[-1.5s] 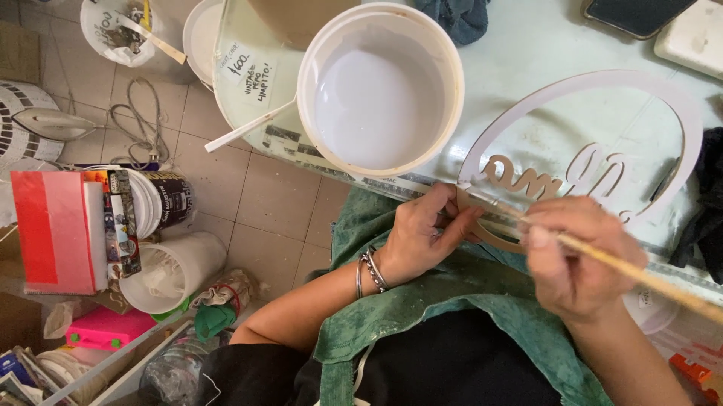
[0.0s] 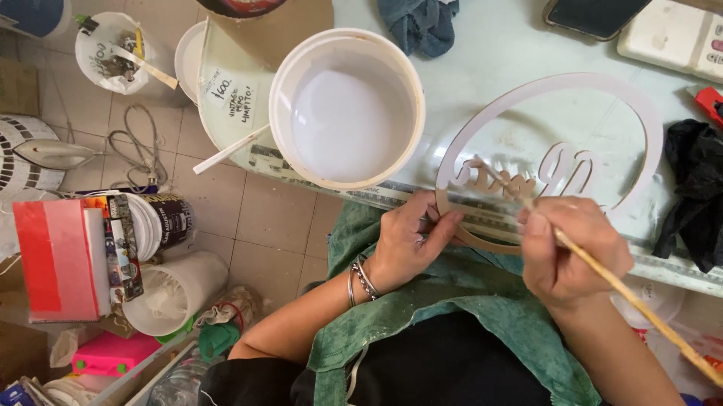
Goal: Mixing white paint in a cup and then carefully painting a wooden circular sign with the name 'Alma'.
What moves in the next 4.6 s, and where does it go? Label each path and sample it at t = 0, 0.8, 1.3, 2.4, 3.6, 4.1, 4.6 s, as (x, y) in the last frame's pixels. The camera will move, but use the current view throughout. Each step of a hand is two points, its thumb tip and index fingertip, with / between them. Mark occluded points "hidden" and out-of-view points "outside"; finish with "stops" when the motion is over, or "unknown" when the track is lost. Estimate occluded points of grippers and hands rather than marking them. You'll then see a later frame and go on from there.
wooden circular 'Alma' sign: (549, 165) (550, 171) (551, 176) (548, 179) (546, 181) (542, 188) (543, 189)
wooden-handled paintbrush: (595, 266) outside outside outside outside outside outside
left hand: (457, 220)/(448, 212) (458, 219)/(444, 220) (463, 220)/(445, 230) (464, 217)/(446, 223) stops
right hand: (539, 222)/(544, 230) (702, 250)/(705, 233) outside outside (706, 4)/outside (670, 18)/(683, 14) (681, 11)/(718, 12)

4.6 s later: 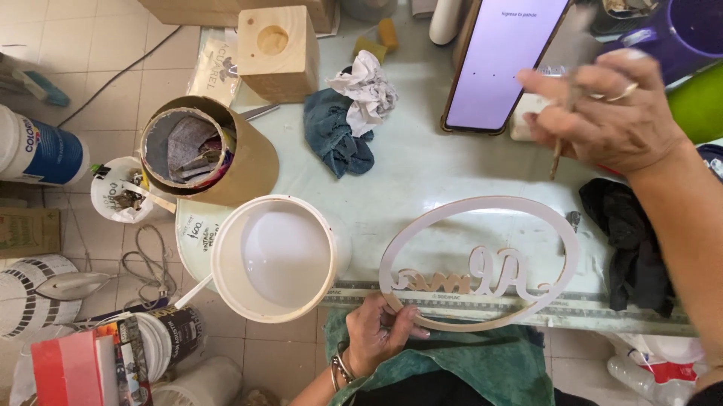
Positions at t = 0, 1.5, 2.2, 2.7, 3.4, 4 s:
wooden-handled paintbrush: (568, 96) (546, 94) (537, 126) (576, 104) (553, 95) (537, 112)
right hand: (526, 114)/(551, 114) (527, 107)/(533, 114) (515, 126)/(514, 129) (537, 119)/(560, 129) (489, 131)/(542, 118) (510, 123)/(532, 126)

